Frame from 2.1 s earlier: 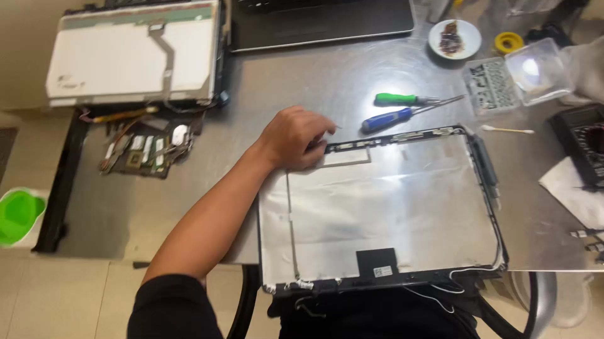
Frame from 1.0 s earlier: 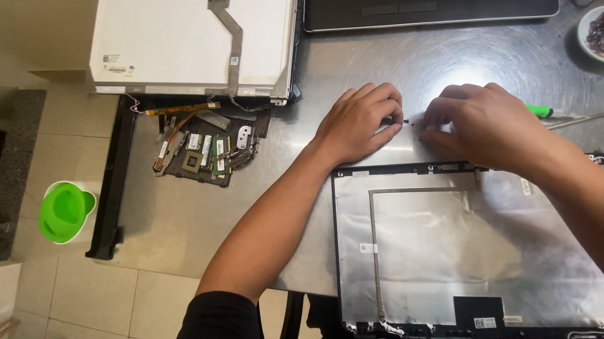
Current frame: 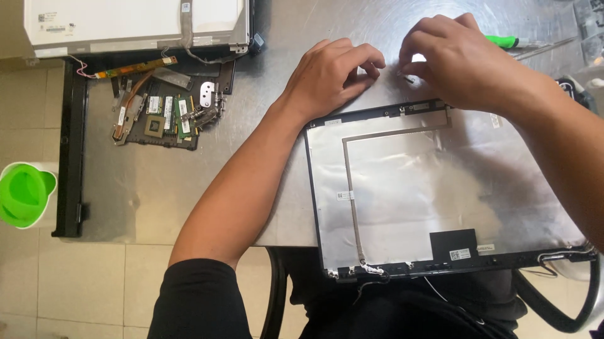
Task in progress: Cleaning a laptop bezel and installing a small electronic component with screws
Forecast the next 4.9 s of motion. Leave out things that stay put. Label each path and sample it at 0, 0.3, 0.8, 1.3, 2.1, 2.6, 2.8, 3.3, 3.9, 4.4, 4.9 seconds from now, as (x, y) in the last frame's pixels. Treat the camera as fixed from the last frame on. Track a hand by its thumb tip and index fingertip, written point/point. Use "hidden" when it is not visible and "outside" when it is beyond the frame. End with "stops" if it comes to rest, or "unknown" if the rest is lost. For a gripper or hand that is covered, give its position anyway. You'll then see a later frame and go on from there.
tiny metal bracket: (401, 74) (416, 60) (406, 78) (404, 70) (402, 79) (403, 75) (404, 78) stops
left hand: (373, 77)/(377, 67) (361, 61)/(375, 36) (410, 70)/(404, 68) (403, 65)/(397, 67) (403, 71)/(394, 71) (405, 70)/(392, 74) (404, 71)/(391, 74) (403, 73)/(392, 76) (390, 63)/(391, 61) (368, 88)/(379, 85) (379, 91)/(375, 90)
right hand: (410, 71)/(406, 66) (426, 60)/(421, 37) (414, 81)/(424, 58) (420, 71)/(422, 56) (408, 79)/(414, 77) (408, 76)/(413, 71) (406, 79)/(412, 72) (405, 80)/(413, 72) (409, 72)/(418, 69) (412, 82)/(415, 78) (414, 78)/(418, 78)

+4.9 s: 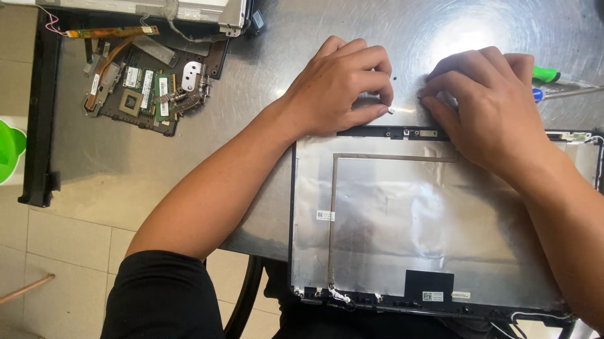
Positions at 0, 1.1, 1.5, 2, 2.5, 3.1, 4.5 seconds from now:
tiny metal bracket: (420, 96) (439, 78) (436, 84) (424, 89) (417, 93) (405, 93) (378, 63)
blue-handled screwdriver: (539, 95) (539, 95) (539, 95) (539, 95) (539, 95) (539, 95) (505, 50)
left hand: (385, 107)/(381, 106) (381, 98)/(388, 85) (376, 103)/(384, 89) (381, 97)/(383, 96) (415, 99)/(407, 87) (413, 92)/(401, 88) (374, 69)/(373, 62)
right hand: (428, 97)/(433, 98) (448, 76)/(450, 66) (441, 86)/(472, 53) (426, 94)/(435, 65) (430, 101)/(450, 62) (431, 108)/(447, 59) (490, 55)/(497, 34)

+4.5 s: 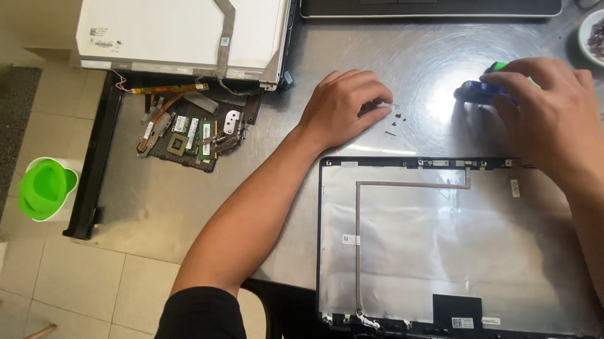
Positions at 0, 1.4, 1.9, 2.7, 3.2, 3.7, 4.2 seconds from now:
tiny metal bracket: (391, 105) hidden (545, 151) (499, 153) (504, 147) (508, 141) (513, 135)
blue-handled screwdriver: (495, 92) (517, 95) stops
left hand: (387, 110)/(386, 105) (391, 109)/(405, 98) (386, 120)/(393, 103) (389, 108)/(400, 107) (464, 166)/(463, 160) (468, 164)/(464, 156) (450, 157)/(463, 147)
right hand: (484, 97)/(487, 81) (481, 108)/(477, 104) (543, 160)/(552, 145) (502, 157)/(508, 155) (493, 167)/(499, 163) (486, 162)/(491, 160) (515, 142)/(518, 139)

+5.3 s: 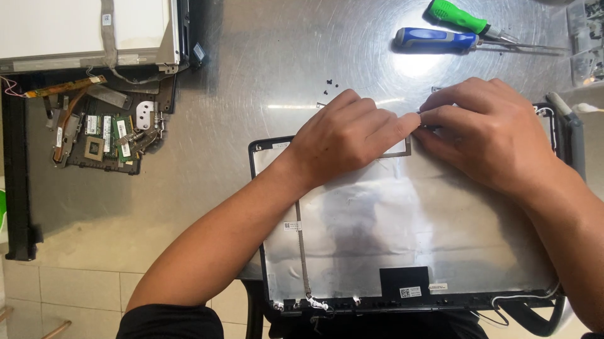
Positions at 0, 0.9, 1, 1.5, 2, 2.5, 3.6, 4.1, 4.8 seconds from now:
narrow webcam circuit board: hidden (402, 126) (402, 125) (402, 123) (403, 122) (402, 122) (228, 21) (244, 21) (295, 53)
left hand: (394, 114)/(410, 118) (389, 120)/(403, 118) (387, 120)/(403, 117) (388, 122)/(402, 118) (391, 123)/(404, 113) (391, 117)/(406, 107) (218, 53)/(222, 31) (238, 65)/(237, 40) (268, 84)/(263, 73)
right hand: (416, 126)/(428, 124) (408, 126)/(419, 126) (413, 125)/(422, 124) (417, 123)/(423, 117) (418, 124)/(424, 118) (429, 120)/(433, 111) (430, 87)/(436, 86) (350, 64)/(339, 37) (319, 40)/(329, 15)

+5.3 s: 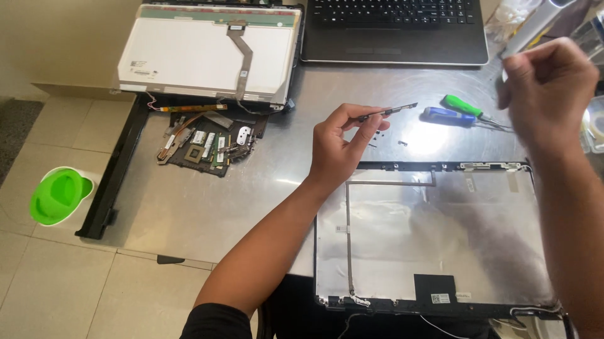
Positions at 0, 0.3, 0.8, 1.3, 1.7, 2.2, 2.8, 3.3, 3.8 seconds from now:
narrow webcam circuit board: (388, 111) (390, 125) (392, 131) (397, 135) (393, 131) (372, 114) (376, 114) (382, 121) (381, 120)
grey craft knife: (548, 191) (548, 191) (548, 191) (562, 197) (526, 110) (436, 125) (434, 131) (439, 123) (444, 125)
left hand: (377, 119)/(379, 116) (384, 131)/(377, 130) (391, 130)/(389, 126) (396, 135)/(393, 129) (392, 133)/(386, 128) (370, 115)/(363, 115) (377, 119)/(369, 113) (384, 125)/(379, 119) (381, 124)/(370, 118)
right hand: (505, 50)/(521, 68) (523, 114)/(519, 112) (584, 142)/(583, 132) (560, 186)/(568, 190) (531, 109)/(527, 100) (451, 121)/(449, 132) (439, 134)/(448, 120) (440, 128)/(447, 116) (444, 130)/(451, 118)

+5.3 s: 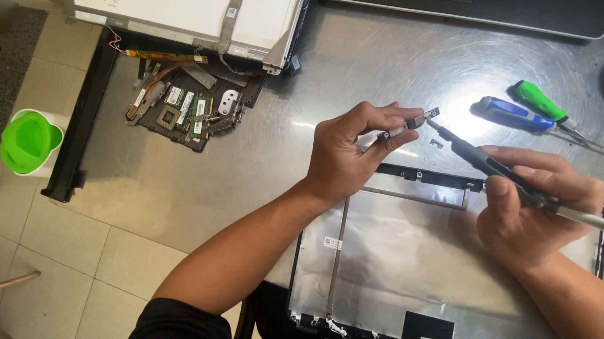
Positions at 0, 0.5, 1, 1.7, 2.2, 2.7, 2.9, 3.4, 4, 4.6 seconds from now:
narrow webcam circuit board: (409, 124) (397, 116) (411, 138) (375, 97) (404, 128) (428, 135) (424, 135) (418, 129) (419, 132) (420, 127)
grey craft knife: (505, 173) (505, 173) (504, 175) (494, 162) (506, 150) (487, 153) (490, 155) (481, 159) (475, 160) (461, 170)
left hand: (414, 140)/(398, 128) (404, 124)/(394, 105) (417, 144)/(420, 124) (368, 99)/(381, 86) (402, 130)/(410, 100) (419, 153)/(430, 100) (416, 149)/(420, 94) (409, 143)/(407, 75) (409, 146)/(408, 85) (409, 144)/(411, 87)
right hand: (498, 181)/(538, 175) (526, 193)/(547, 174) (492, 189)/(536, 174) (516, 177)/(535, 174) (522, 166)/(540, 157) (492, 155)/(512, 161) (494, 159)/(519, 162) (482, 164)/(510, 169) (477, 165)/(504, 169) (462, 177)/(484, 176)

